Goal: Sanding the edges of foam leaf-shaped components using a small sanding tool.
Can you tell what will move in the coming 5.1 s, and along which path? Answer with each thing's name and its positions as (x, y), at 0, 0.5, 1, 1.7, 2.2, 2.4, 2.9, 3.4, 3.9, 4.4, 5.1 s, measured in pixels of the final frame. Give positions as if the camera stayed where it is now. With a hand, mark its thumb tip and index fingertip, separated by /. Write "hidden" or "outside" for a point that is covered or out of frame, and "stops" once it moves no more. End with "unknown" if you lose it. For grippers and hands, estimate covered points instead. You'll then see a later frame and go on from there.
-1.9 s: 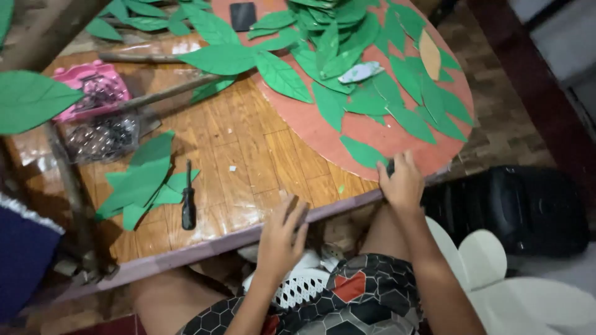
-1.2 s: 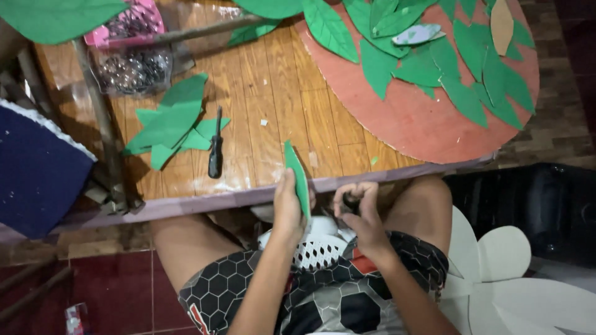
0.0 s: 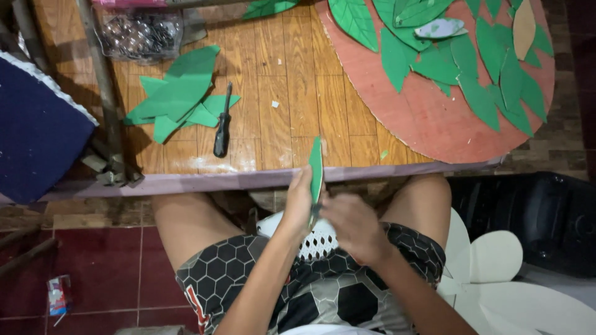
green foam leaf: (316, 175) (313, 172) (324, 184) (321, 178) (315, 176) (318, 177) (321, 179) (321, 175) (328, 180) (320, 183) (321, 189)
small dark sanding tool: (319, 210) (316, 224) (332, 204) (344, 200) (336, 194) (339, 204) (344, 195) (343, 214) (344, 212) (340, 195) (337, 186)
left hand: (309, 165)/(321, 174) (307, 162)/(316, 175) (321, 171)/(329, 170) (313, 165)/(326, 162) (308, 168)/(314, 161) (310, 173)/(327, 177) (315, 165)/(328, 176) (318, 166)/(332, 166) (322, 171)/(333, 169) (314, 166)/(327, 176) (317, 169)/(326, 184)
right hand: (334, 215)/(316, 207) (320, 225)/(312, 223) (331, 217)/(330, 223) (348, 199)/(349, 187) (326, 199)/(337, 181) (328, 213)/(339, 189) (346, 200)/(348, 184) (331, 218)/(331, 208) (335, 211)/(334, 205) (333, 194)/(335, 192) (332, 192)/(340, 179)

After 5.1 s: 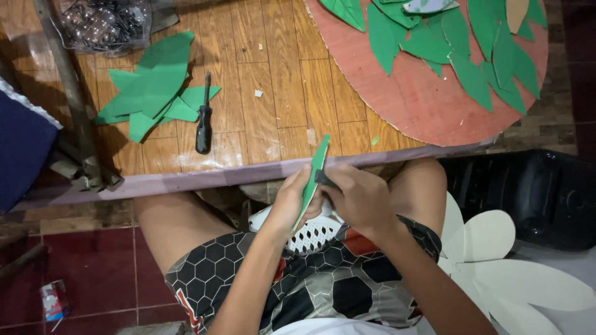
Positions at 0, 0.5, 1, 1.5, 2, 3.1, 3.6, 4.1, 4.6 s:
green foam leaf: (312, 181) (312, 182) (312, 192) (314, 193) (312, 191) (321, 197) (322, 196) (332, 191) (334, 193)
small dark sanding tool: (326, 180) (323, 186) (327, 162) (327, 170) (321, 174) (332, 176) (341, 173) (342, 209) (346, 166)
left hand: (304, 164)/(314, 178) (304, 166)/(314, 177) (310, 174)/(315, 188) (311, 176)/(318, 191) (309, 172)/(321, 193) (318, 179)/(325, 194) (318, 178)/(326, 198) (323, 173)/(340, 188) (323, 173)/(333, 196)
right hand: (321, 186)/(329, 173) (323, 187)/(324, 182) (331, 171)/(336, 173) (337, 171)/(341, 179) (318, 179)/(335, 180) (337, 184)/(342, 182) (349, 174)/(346, 167) (344, 206)/(344, 200) (348, 169)/(359, 173)

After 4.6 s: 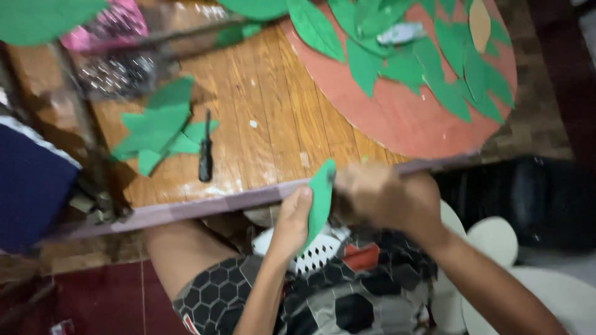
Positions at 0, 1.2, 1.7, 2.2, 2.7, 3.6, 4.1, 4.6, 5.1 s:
green foam leaf: (319, 202) (319, 197) (315, 202) (316, 202) (310, 216) (312, 215) (309, 214) (310, 205) (305, 207)
small dark sanding tool: (334, 178) (339, 156) (327, 194) (332, 161) (342, 166) (319, 185) (318, 185) (323, 161) (323, 184)
left hand: (308, 184)/(319, 204) (312, 184)/(326, 203) (308, 185)/(325, 199) (308, 186)/(328, 193) (307, 189)/(316, 213) (318, 195)/(317, 219) (315, 198)/(317, 217) (316, 193)/(317, 207) (311, 190)/(312, 208)
right hand: (336, 181)/(348, 184) (342, 167)/(340, 164) (327, 188)/(330, 192) (335, 167)/(340, 175) (340, 176)/(343, 171) (336, 183)/(334, 196) (326, 189)/(329, 189) (327, 167)/(329, 174) (331, 177)/(337, 183)

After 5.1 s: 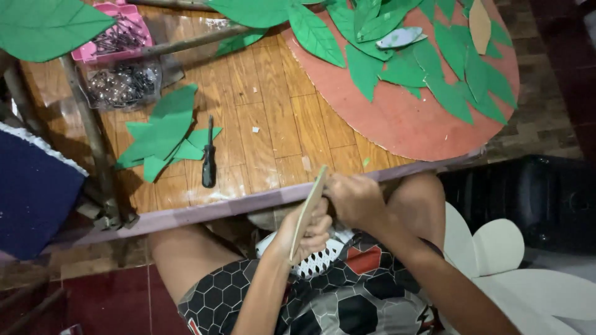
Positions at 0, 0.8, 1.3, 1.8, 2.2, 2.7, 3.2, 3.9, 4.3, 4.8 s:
green foam leaf: (307, 212) (294, 201) (296, 200) (303, 199) (310, 203) (328, 175) (321, 156) (316, 169) (323, 176) (316, 169)
small dark sanding tool: (325, 189) (319, 187) (309, 191) (303, 211) (315, 193) (344, 161) (347, 151) (318, 185) (325, 168) (331, 156)
left hand: (313, 195)/(315, 213) (284, 182)/(304, 197) (289, 181)/(308, 205) (303, 178)/(308, 200) (308, 179)/(315, 201) (327, 150)/(331, 167) (315, 131)/(320, 143) (312, 138)/(323, 159) (314, 144)/(326, 165) (310, 143)/(315, 158)
right hand: (332, 183)/(339, 188) (316, 191)/(320, 179) (309, 198)/(309, 183) (312, 204)/(309, 202) (321, 201)/(316, 196) (339, 165)/(342, 155) (342, 162)/(349, 148) (328, 185)/(325, 180) (335, 173)/(328, 169) (332, 167)/(331, 159)

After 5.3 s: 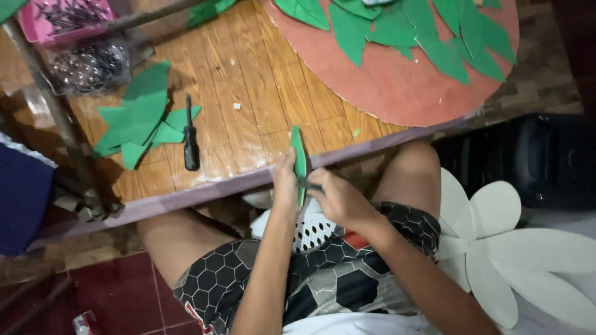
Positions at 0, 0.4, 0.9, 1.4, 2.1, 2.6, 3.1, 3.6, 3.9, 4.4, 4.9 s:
green foam leaf: (299, 166) (298, 173) (298, 171) (296, 179) (298, 175) (303, 172) (299, 170) (304, 176) (308, 175) (308, 175) (318, 179)
small dark sanding tool: (310, 185) (304, 201) (299, 176) (298, 204) (300, 206) (305, 181) (306, 203) (313, 167) (315, 166) (319, 170) (324, 175)
left hand: (291, 154)/(295, 154) (291, 159)/(295, 159) (289, 153)/(298, 166) (291, 157)/(297, 173) (290, 155)/(296, 170) (293, 153)/(300, 167) (290, 155)/(299, 161) (295, 158)/(302, 156) (298, 158)/(304, 154) (300, 157)/(308, 155) (312, 159)/(320, 158)
right hand: (310, 192)/(313, 182) (305, 201)/(307, 190) (306, 189)/(306, 181) (306, 204)/(304, 200) (308, 205)/(305, 201) (311, 195)/(306, 185) (315, 202)/(311, 197) (314, 178)/(315, 168) (315, 178)/(320, 173) (324, 189)/(323, 184) (328, 180)/(330, 172)

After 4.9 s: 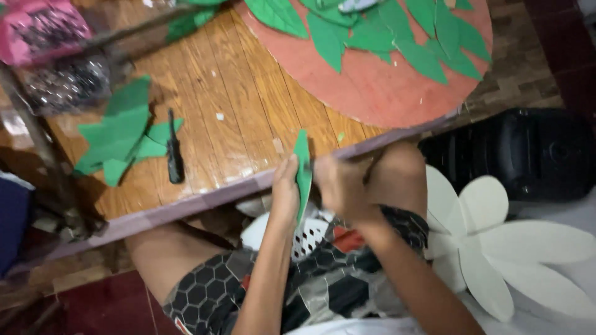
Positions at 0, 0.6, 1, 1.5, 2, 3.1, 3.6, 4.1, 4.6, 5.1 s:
green foam leaf: (303, 176) (304, 179) (308, 177) (322, 168) (316, 159) (280, 164) (266, 151) (265, 153) (262, 152) (286, 150)
small dark sanding tool: (308, 171) (314, 168) (342, 145) (347, 156) (348, 158) (332, 166) (318, 182) (323, 181) (321, 182) (315, 178)
left hand: (295, 155)/(304, 154) (300, 158)/(309, 168) (305, 154)/(317, 167) (316, 161)/(315, 178) (313, 157)/(307, 172) (271, 153)/(275, 161) (262, 148)/(259, 150) (255, 149)/(252, 148) (252, 149)/(249, 150) (285, 146)/(277, 146)
right hand: (313, 176)/(314, 168) (318, 170)/(318, 166) (339, 150)/(341, 139) (326, 163)/(336, 163) (325, 156)/(328, 152) (315, 169)/(316, 163) (301, 190)/(300, 190) (306, 188)/(305, 191) (302, 196)/(301, 191) (303, 191)/(307, 194)

